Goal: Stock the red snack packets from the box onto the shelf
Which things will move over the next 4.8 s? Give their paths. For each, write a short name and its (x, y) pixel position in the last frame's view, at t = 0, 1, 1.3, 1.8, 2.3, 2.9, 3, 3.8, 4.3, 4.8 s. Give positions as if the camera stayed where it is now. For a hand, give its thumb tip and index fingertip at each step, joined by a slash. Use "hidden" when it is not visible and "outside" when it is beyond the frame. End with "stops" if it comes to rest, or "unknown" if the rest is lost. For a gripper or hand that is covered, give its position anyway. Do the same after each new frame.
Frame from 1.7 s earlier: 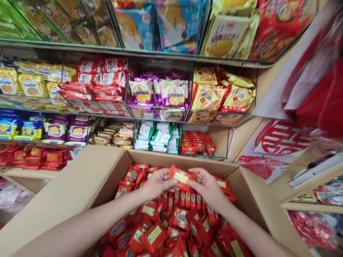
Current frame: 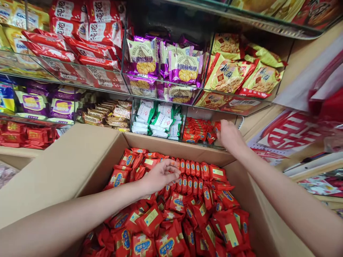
red snack packet: (217, 128) hidden hidden (207, 136) (212, 138) (212, 138) (212, 138) (212, 138) (212, 138) hidden
red snack packet: hidden hidden hidden hidden (177, 200) (193, 196) (190, 189) (185, 177) (185, 173) (218, 132)
left hand: (183, 176)/(178, 169) (181, 190)/(180, 189) (178, 194)/(180, 193) (173, 201)/(178, 200) (163, 220)/(172, 209) (179, 193)/(183, 179) (186, 203)/(189, 176) (188, 184)/(183, 162) (184, 181)/(182, 166) (176, 178)/(180, 164)

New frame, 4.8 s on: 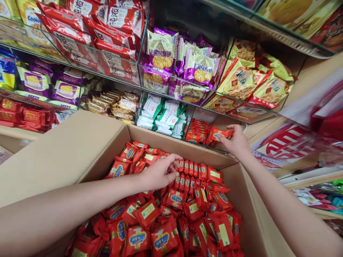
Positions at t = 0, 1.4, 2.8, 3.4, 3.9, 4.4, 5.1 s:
red snack packet: (220, 135) (208, 138) (216, 142) stops
red snack packet: (176, 199) (176, 199) (176, 199) (176, 199) (188, 184) (186, 184) (188, 187)
red snack packet: hidden hidden hidden hidden (193, 198) (186, 200) (178, 195)
left hand: (177, 175)/(182, 162) (168, 196)/(175, 194) (164, 198)/(170, 194) (168, 191)/(173, 188) (191, 188)/(191, 173) (191, 190)/(189, 170) (187, 175)/(183, 174)
right hand: (218, 136)/(223, 129) (208, 139)/(210, 133) (191, 182)/(193, 177) (191, 203)/(187, 196) (197, 177)/(193, 173) (192, 177)/(192, 179) (189, 183)/(187, 179)

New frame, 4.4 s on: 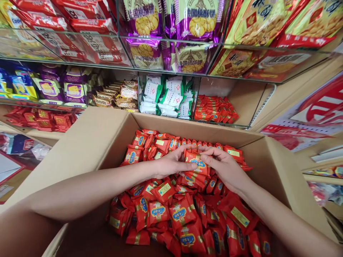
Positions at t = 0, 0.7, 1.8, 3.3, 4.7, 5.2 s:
red snack packet: (196, 163) (198, 166) (216, 114) hidden hidden hidden
red snack packet: (196, 178) (188, 173) (189, 160) (223, 117) (219, 115) (219, 115)
left hand: (201, 168)/(199, 149) (195, 154)/(193, 153) (193, 158)/(189, 148) (186, 149)/(185, 142) (176, 191)/(182, 183) (181, 184)/(180, 180)
right hand: (202, 156)/(203, 157) (199, 162)/(198, 158) (216, 117)/(217, 114) (227, 119)/(226, 111) (204, 146)/(204, 146) (190, 182)/(189, 175)

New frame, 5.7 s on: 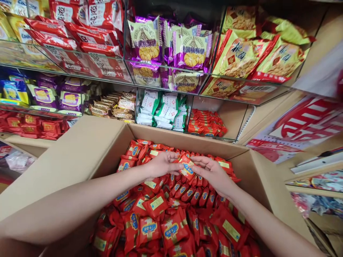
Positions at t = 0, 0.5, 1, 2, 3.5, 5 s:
red snack packet: (186, 167) (185, 171) (228, 126) (219, 131) (221, 132) hidden
red snack packet: hidden hidden hidden hidden (192, 163) (226, 131)
left hand: (187, 167)/(185, 163) (183, 159)/(181, 164) (183, 158)/(180, 159) (184, 173)/(181, 169) (190, 170)/(192, 165) (176, 171)/(188, 167)
right hand: (191, 167)/(189, 160) (188, 173)/(189, 167) (228, 126)/(231, 123) (220, 135)/(219, 134) (196, 167)/(195, 162) (221, 130)/(222, 125)

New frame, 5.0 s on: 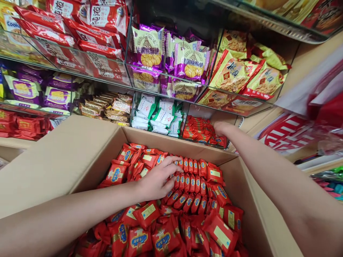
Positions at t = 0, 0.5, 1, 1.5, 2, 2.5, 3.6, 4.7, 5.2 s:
red snack packet: (219, 139) (218, 140) (214, 139) (208, 138) (206, 136) (215, 141) (215, 141) hidden hidden
red snack packet: (220, 194) (220, 194) (220, 194) (220, 194) (220, 194) hidden (189, 173) (219, 133) (215, 137)
left hand: (172, 178)/(184, 174) (172, 182)/(184, 178) (173, 183)/(183, 181) (172, 189)/(181, 189) (171, 194)/(177, 193) (165, 203)/(168, 199) (182, 165)/(183, 168) (177, 173)/(175, 161) (175, 175)/(177, 164)
right hand: (214, 137)/(215, 133) (222, 137)/(219, 137) (219, 140)/(216, 142) (210, 139)/(205, 136) (206, 138)/(203, 134) (207, 192)/(206, 180) (191, 181)/(187, 173) (217, 130)/(220, 127) (214, 133)/(217, 131)

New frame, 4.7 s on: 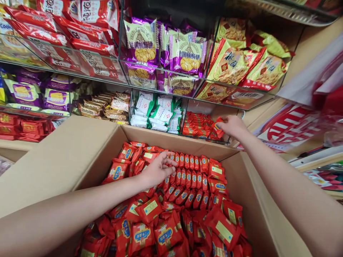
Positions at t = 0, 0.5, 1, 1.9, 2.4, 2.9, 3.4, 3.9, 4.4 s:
red snack packet: (219, 128) (216, 133) (220, 124) (213, 130) (210, 130) (207, 131) (212, 131) (217, 134) (217, 134)
left hand: (177, 169)/(174, 158) (175, 172)/(177, 160) (204, 135)/(208, 132) (210, 133)/(206, 135) (209, 134)/(205, 136) (209, 134)/(205, 135) (209, 133)/(198, 128) (209, 136)/(198, 128) (199, 165)/(212, 155)
right hand: (217, 125)/(221, 122) (214, 128)/(218, 126) (220, 123)/(225, 116) (210, 129)/(213, 123) (210, 135)/(210, 131) (207, 133)/(205, 127) (213, 132)/(212, 127) (208, 203)/(205, 190) (215, 229)/(210, 211)

